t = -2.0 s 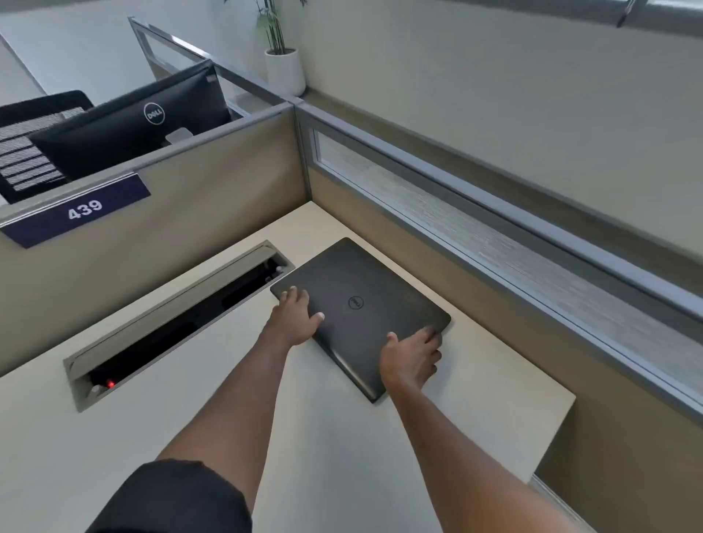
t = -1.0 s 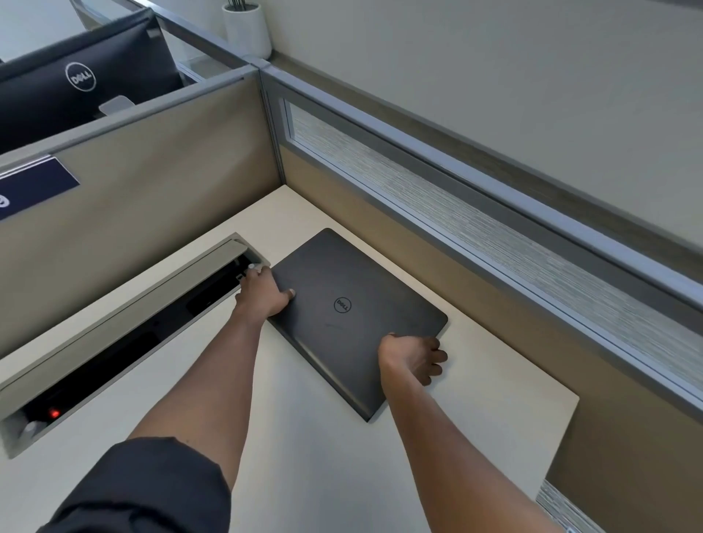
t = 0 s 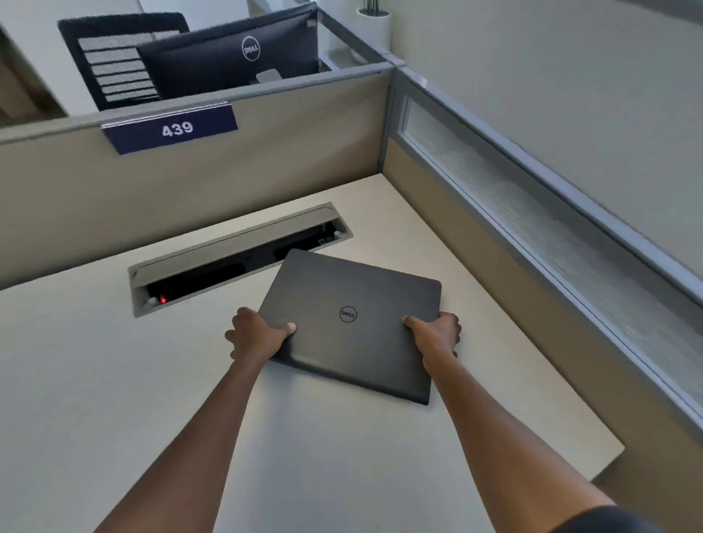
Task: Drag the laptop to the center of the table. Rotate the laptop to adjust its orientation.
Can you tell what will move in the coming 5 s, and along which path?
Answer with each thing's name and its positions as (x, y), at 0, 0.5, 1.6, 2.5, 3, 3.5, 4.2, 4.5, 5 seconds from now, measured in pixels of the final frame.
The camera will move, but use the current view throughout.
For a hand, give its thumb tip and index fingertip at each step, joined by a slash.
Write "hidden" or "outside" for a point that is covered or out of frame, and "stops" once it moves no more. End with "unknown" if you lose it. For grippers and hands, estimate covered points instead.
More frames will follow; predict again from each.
dark gray Dell laptop: (348, 319) (268, 349) (240, 359) (238, 361) (236, 362) (239, 360) (241, 360) (250, 365) (259, 367)
left hand: (293, 325)/(252, 322) (209, 396)/(159, 413) (182, 423)/(136, 442) (176, 448)/(130, 478) (213, 447)/(219, 452) (229, 422)/(232, 431) (235, 424)/(242, 427) (238, 431)/(240, 435) (227, 430)/(225, 436)
right hand: (402, 318)/(422, 320) (318, 326)/(336, 318) (294, 323)/(316, 307) (306, 330)/(317, 304) (264, 322)/(264, 299) (240, 320)/(245, 302) (235, 319)/(238, 296) (253, 322)/(260, 299) (274, 322)/(289, 309)

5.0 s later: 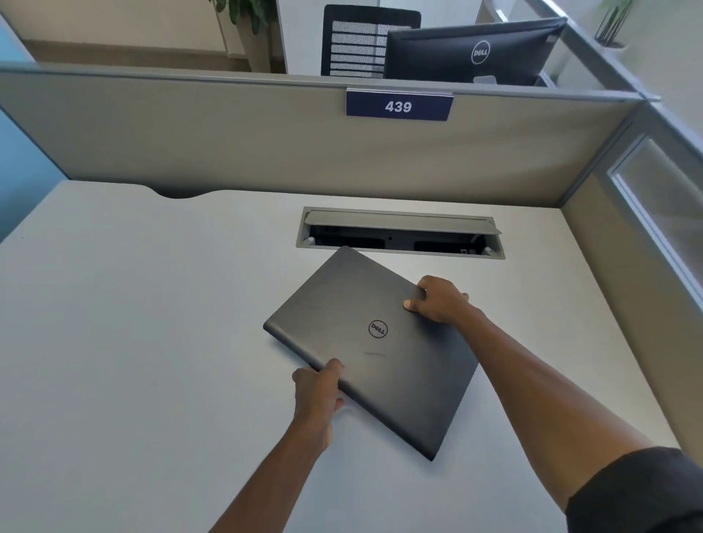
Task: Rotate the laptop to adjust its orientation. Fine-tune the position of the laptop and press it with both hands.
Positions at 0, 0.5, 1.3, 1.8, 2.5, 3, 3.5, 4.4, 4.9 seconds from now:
dark gray Dell laptop: (377, 333) (372, 335) (369, 325) (369, 318) (362, 312) stops
left hand: (340, 369)/(332, 374) (330, 348)/(315, 343) (333, 304)/(331, 289) (343, 288)/(348, 280) (367, 279)/(379, 273) (371, 296)/(373, 270) (324, 344)/(312, 312) (309, 375)/(279, 328) (309, 375)/(281, 328)
right hand: (405, 302)/(421, 297) (412, 325)/(433, 328) (408, 354)/(425, 367) (392, 368)/(397, 383) (360, 372)/(346, 379) (358, 370)/(347, 384) (414, 375)/(421, 399) (434, 380)/(453, 344) (436, 379)/(451, 345)

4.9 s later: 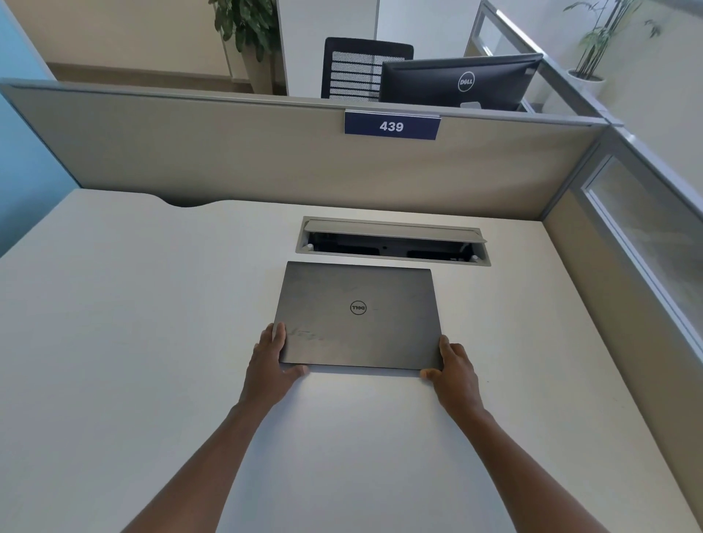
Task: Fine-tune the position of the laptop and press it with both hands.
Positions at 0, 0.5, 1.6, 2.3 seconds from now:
left hand: (306, 368)/(280, 324) (305, 366)/(281, 324) (351, 335)/(341, 307) (351, 334)/(341, 308)
right hand: (426, 373)/(440, 343) (426, 372)/(444, 339) (360, 334)/(381, 307) (363, 334)/(380, 309)

